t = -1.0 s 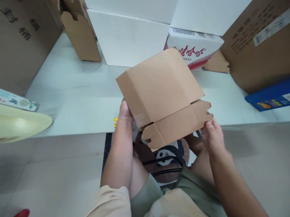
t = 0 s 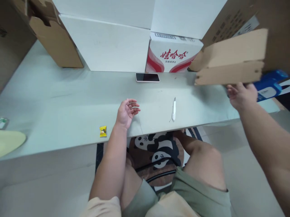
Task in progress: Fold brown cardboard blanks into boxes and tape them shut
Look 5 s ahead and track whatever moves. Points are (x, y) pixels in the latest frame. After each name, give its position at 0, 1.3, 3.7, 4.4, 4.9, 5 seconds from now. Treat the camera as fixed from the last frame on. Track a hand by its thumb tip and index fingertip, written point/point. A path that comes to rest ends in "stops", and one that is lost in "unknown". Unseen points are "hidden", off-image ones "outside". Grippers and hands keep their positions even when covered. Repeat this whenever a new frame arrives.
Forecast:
brown cardboard box: (57, 40) (25, 59) (167, 96) (147, 108) (152, 104) (154, 103)
white utility knife: (174, 110) outside (190, 130) (156, 119) (180, 128) (184, 128)
left hand: (128, 98)/(135, 102) (90, 105)/(91, 108) (129, 98)/(142, 104) (130, 102)/(132, 93) (134, 102)/(139, 96) (136, 101)/(141, 95)

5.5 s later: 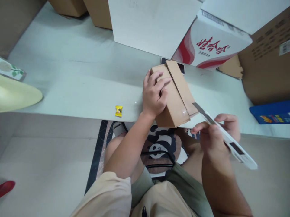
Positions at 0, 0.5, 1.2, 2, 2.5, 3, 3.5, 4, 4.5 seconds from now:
brown cardboard box: (172, 95) (174, 94) (174, 93) (173, 93) (173, 95) (171, 95) (162, 85) (173, 86) (175, 86)
white utility knife: (227, 137) (208, 136) (231, 154) (201, 142) (206, 139) (216, 139) (194, 109) (196, 108) (196, 108)
left hand: (169, 86)/(171, 82) (170, 86)/(171, 81) (164, 86)/(169, 80) (163, 87)/(169, 80) (168, 86)/(171, 83) (163, 85)/(168, 80) (145, 76)/(150, 75) (149, 80)/(148, 86) (153, 76)/(155, 81)
right hand: (210, 124)/(213, 120) (191, 124)/(186, 117) (208, 137)/(206, 127) (186, 130)/(182, 120) (188, 125)/(183, 117) (204, 131)/(208, 123) (190, 115)/(192, 105) (187, 113)/(197, 99) (185, 112)/(196, 106)

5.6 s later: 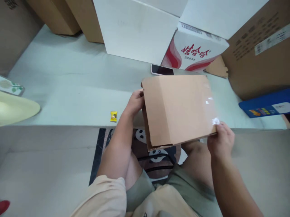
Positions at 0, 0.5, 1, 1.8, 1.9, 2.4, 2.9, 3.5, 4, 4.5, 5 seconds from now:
brown cardboard box: (179, 110) (175, 104) hidden hidden hidden hidden hidden hidden hidden hidden hidden
brown cardboard box: (86, 20) (86, 20) (86, 20) (86, 20) (86, 20) (86, 20) (86, 20) (71, 48) (173, 109) (173, 103) (169, 102)
white utility knife: (187, 108) (187, 108) (187, 108) (187, 108) (187, 108) (173, 106) (78, 43) (114, 64) (213, 138) (207, 125) (196, 124)
left hand: (153, 96)/(148, 99) (140, 83)/(150, 88) (140, 79)/(155, 90) (137, 80)/(150, 89) (137, 80)/(149, 89) (111, 82)/(128, 86) (98, 88)/(105, 91) (96, 91)/(98, 95) (123, 82)/(128, 79) (151, 95)/(159, 84) (152, 90)/(153, 81)
right hand: (217, 125)/(209, 126) (202, 127)/(197, 127) unknown

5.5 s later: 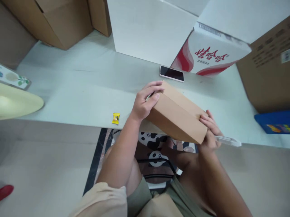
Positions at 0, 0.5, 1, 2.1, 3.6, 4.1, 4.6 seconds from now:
brown cardboard box: (177, 113) (172, 110) (158, 101) (193, 114) (188, 111) (197, 117) (196, 115)
white utility knife: (227, 141) (219, 139) (204, 127) (258, 154) (273, 151) outside (254, 146)
left hand: (161, 94)/(166, 92) (161, 94)/(159, 91) (153, 91)/(151, 88) (170, 124)/(173, 135) (202, 93)/(196, 95) (215, 94)/(209, 96) (213, 96)/(207, 99)
right hand: (205, 129)/(201, 122) (204, 126)/(199, 120) (201, 127)/(201, 113) (264, 147)/(238, 137) (270, 142)/(261, 132) (278, 146)/(262, 132) (244, 138)/(241, 135)

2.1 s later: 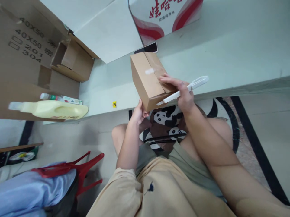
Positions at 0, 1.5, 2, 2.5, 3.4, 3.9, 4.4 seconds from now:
brown cardboard box: (151, 80) (161, 78) (172, 80) (169, 78) (169, 78) (170, 79) (149, 86)
white utility knife: (184, 90) (197, 79) (196, 81) (175, 84) (180, 86) (213, 71) (173, 89)
left hand: (140, 97)/(148, 104) (150, 57)/(143, 64) (164, 50)/(160, 56) (165, 52)/(158, 60) (165, 52)/(158, 60) (157, 49)/(151, 60) unknown
right hand: (179, 81)/(161, 83) (184, 73)/(185, 67) (177, 75)/(172, 68) (165, 81)/(162, 80) (170, 83)/(164, 83) (206, 62)/(199, 61) (165, 85)/(163, 84)

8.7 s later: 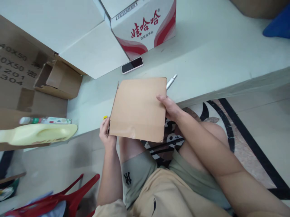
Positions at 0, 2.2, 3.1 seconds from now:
brown cardboard box: (140, 108) outside hidden
right hand: (155, 94)/(150, 93) (203, 27)/(200, 27) (100, 91)/(103, 94)

